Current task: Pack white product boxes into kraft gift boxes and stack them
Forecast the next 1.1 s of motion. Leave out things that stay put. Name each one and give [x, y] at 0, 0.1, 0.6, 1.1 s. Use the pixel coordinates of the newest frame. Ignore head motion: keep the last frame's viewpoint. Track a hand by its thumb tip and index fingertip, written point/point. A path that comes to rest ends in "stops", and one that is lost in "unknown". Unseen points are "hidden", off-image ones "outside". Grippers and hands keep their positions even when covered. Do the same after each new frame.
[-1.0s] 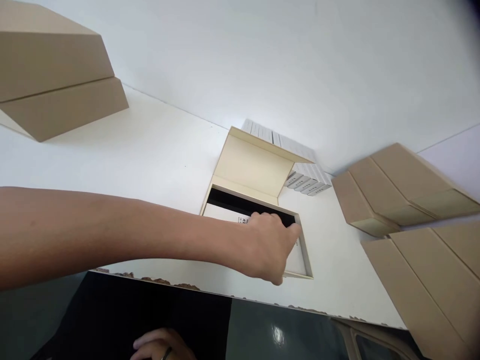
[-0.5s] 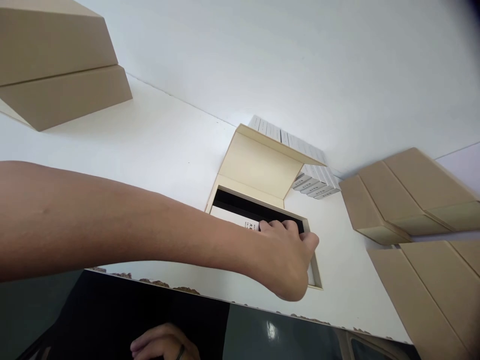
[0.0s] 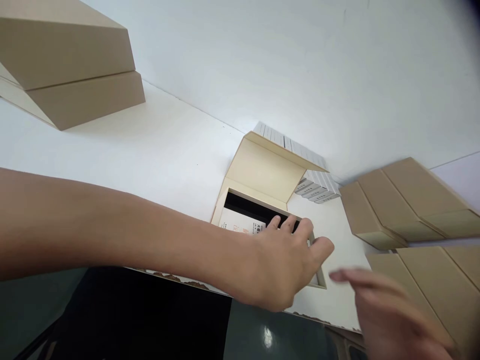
flat white product box: [306, 268] [297, 264] [285, 258] [282, 255]
left hand: [277, 290]/[308, 249] [250, 281]/[284, 238] [277, 213]/[266, 173] [247, 153]/[246, 135]

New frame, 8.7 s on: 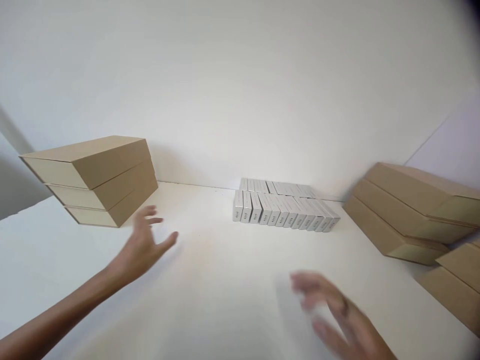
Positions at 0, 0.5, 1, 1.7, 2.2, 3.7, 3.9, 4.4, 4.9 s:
row of six small white boxes: [260, 208] [265, 207] [261, 207] [258, 218] [249, 249] [225, 267] [226, 267] [227, 265] [231, 263]
left hand: [176, 231]/[153, 211] [267, 215]/[247, 194] [257, 213]/[243, 199] [253, 225]/[240, 215] [246, 262]/[229, 249] [200, 291]/[200, 262] [198, 284]/[199, 261] [203, 286]/[200, 258] [205, 285]/[201, 249]

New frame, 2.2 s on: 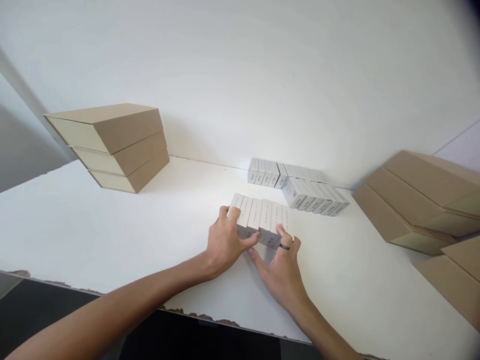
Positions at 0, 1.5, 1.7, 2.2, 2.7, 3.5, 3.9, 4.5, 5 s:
row of six small white boxes: [259, 220] [236, 233] [236, 233] [238, 232] stops
left hand: [254, 232]/[239, 219] [212, 249]/[213, 226] [211, 244]/[212, 226] [215, 246]/[213, 223] [216, 246]/[213, 217] [220, 218]/[214, 209] [218, 233]/[204, 209] [211, 247]/[202, 227] [214, 250]/[205, 229]
right hand: [252, 247]/[279, 226] [261, 262]/[265, 244] [263, 260]/[267, 242] [260, 253]/[265, 238] [251, 247]/[267, 240] [268, 236]/[286, 223] [292, 197]/[306, 194] [289, 197]/[298, 194] [287, 197]/[293, 194]

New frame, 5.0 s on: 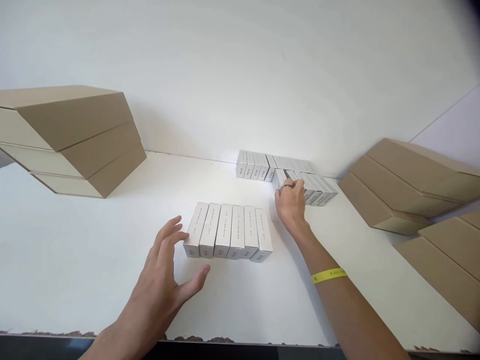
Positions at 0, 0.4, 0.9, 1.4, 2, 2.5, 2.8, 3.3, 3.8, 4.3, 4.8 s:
small white product box: [280, 182] [277, 184] [278, 227] [278, 234] [278, 234] [278, 234] [278, 234] [278, 234] [275, 228] stops
small white product box: [291, 179] [291, 179] [291, 179] [291, 179] [287, 183] [285, 186] [294, 223] [279, 229] stops
left hand: [200, 260]/[189, 237] [203, 260]/[193, 239] [204, 262]/[194, 238] [204, 266]/[194, 241] [206, 265]/[195, 241] [206, 266]/[196, 242] [204, 266]/[195, 240] [212, 254]/[211, 238] [228, 253]/[230, 242] [223, 255]/[227, 243] [220, 258]/[226, 243]
right hand: [278, 190]/[284, 186] [279, 193]/[283, 189] [278, 242]/[281, 230] [291, 192]/[306, 187] [288, 193]/[296, 187] [287, 198]/[290, 194] [299, 230]/[304, 225] [264, 260]/[271, 227] [256, 263]/[254, 235] [253, 261]/[255, 236] [253, 259]/[254, 237]

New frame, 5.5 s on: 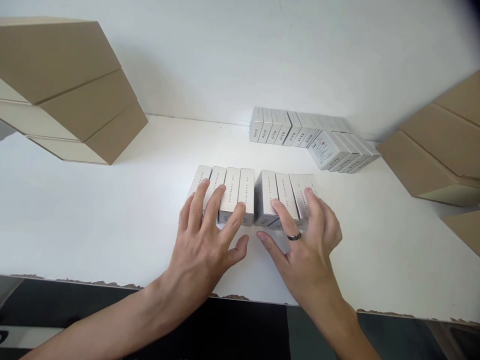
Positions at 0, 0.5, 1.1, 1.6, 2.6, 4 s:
row of six small white boxes: [240, 196] [244, 195] [233, 187] [238, 183] [234, 173] [233, 164]
small white product box: [299, 198] [303, 198] [298, 194] [295, 192] [292, 191] [274, 167]
small white product box: [311, 194] [316, 193] [312, 187] [309, 186] [303, 185] [287, 161]
left hand: [239, 229]/[242, 207] [249, 215]/[227, 185] [235, 205]/[197, 178] [239, 195]/[207, 167] [222, 192]/[200, 160] [252, 176]/[250, 146]
right hand: [264, 229]/[273, 202] [262, 217]/[315, 191] [265, 208]/[308, 186] [263, 212]/[292, 190] [267, 211]/[305, 184] [257, 179]/[280, 159]

